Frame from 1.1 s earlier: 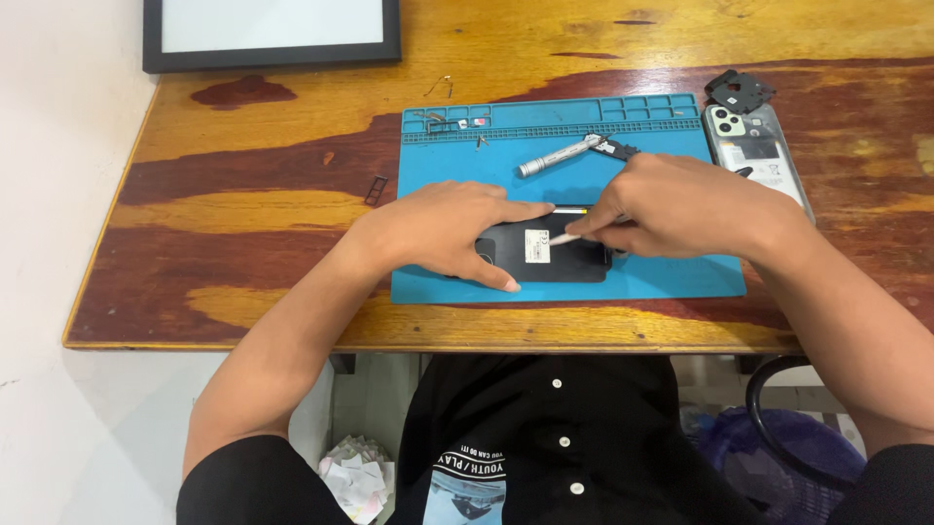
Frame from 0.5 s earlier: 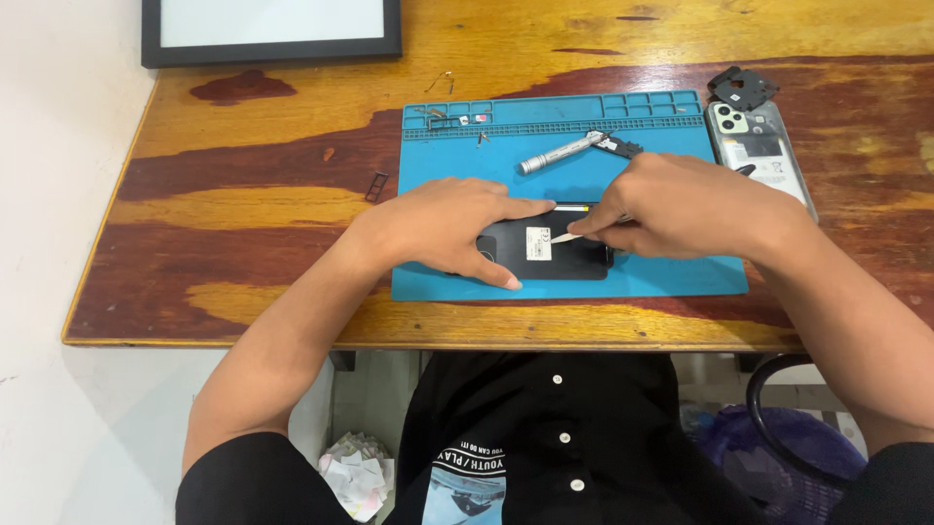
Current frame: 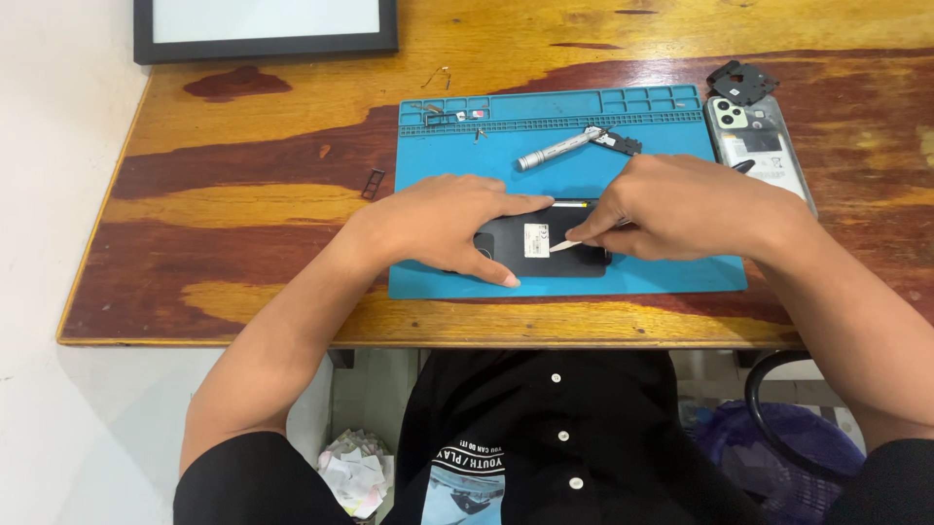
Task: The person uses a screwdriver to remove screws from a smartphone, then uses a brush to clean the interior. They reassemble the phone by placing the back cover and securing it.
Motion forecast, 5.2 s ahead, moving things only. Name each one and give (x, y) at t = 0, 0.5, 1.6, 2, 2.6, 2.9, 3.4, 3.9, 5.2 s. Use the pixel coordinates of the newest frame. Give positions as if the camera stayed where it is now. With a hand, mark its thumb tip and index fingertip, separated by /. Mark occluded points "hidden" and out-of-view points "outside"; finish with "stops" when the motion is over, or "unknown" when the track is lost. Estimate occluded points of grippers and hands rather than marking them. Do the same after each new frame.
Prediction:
black phone back cover with white label: (527, 239) (527, 240) (525, 212) (500, 114) (496, 108) (496, 107) (508, 115) (518, 129) (491, 109)
black-handled craft knife: (651, 207) (651, 214) (641, 190) (629, 149) (634, 146) stops
left hand: (507, 289)/(548, 199) (507, 289)/(551, 197) (523, 238)/(521, 174) (518, 145)/(517, 103) (520, 134)/(520, 111) (520, 136)/(517, 116) (525, 159)/(524, 120) (530, 172)/(536, 140) (521, 131)/(527, 118)
right hand: (599, 246)/(570, 235) (595, 258)/(561, 248) (576, 212)/(576, 204) (576, 154)/(550, 121) (593, 158)/(542, 124) (599, 159)/(541, 125) (597, 163)/(538, 127) (593, 176)/(531, 140) (578, 162)/(539, 101)

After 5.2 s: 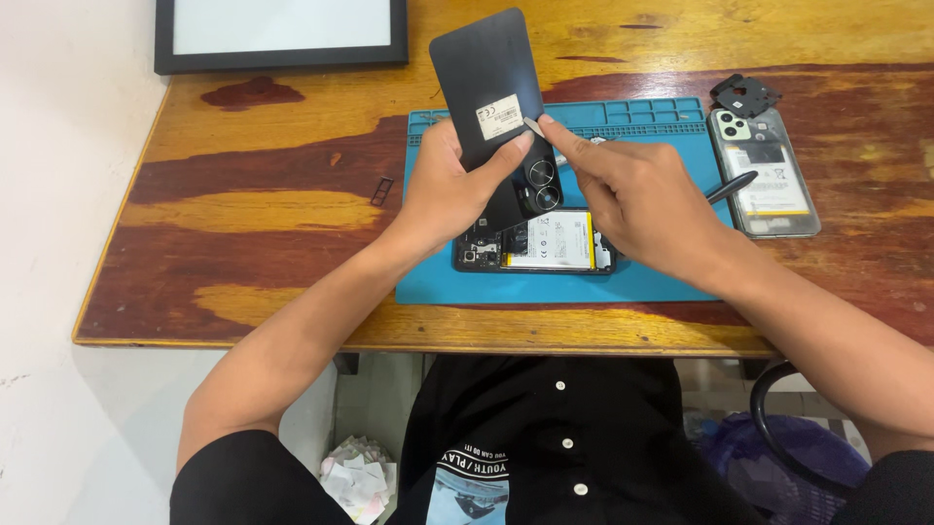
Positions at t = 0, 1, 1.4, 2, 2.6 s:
black phone back cover with white label: (498, 121) (508, 137) (507, 136) (501, 131) (508, 135)
left hand: (527, 143)/(532, 130) (534, 161)/(534, 154) (534, 161)/(535, 153) (528, 156)/(533, 142) (541, 169)/(545, 154)

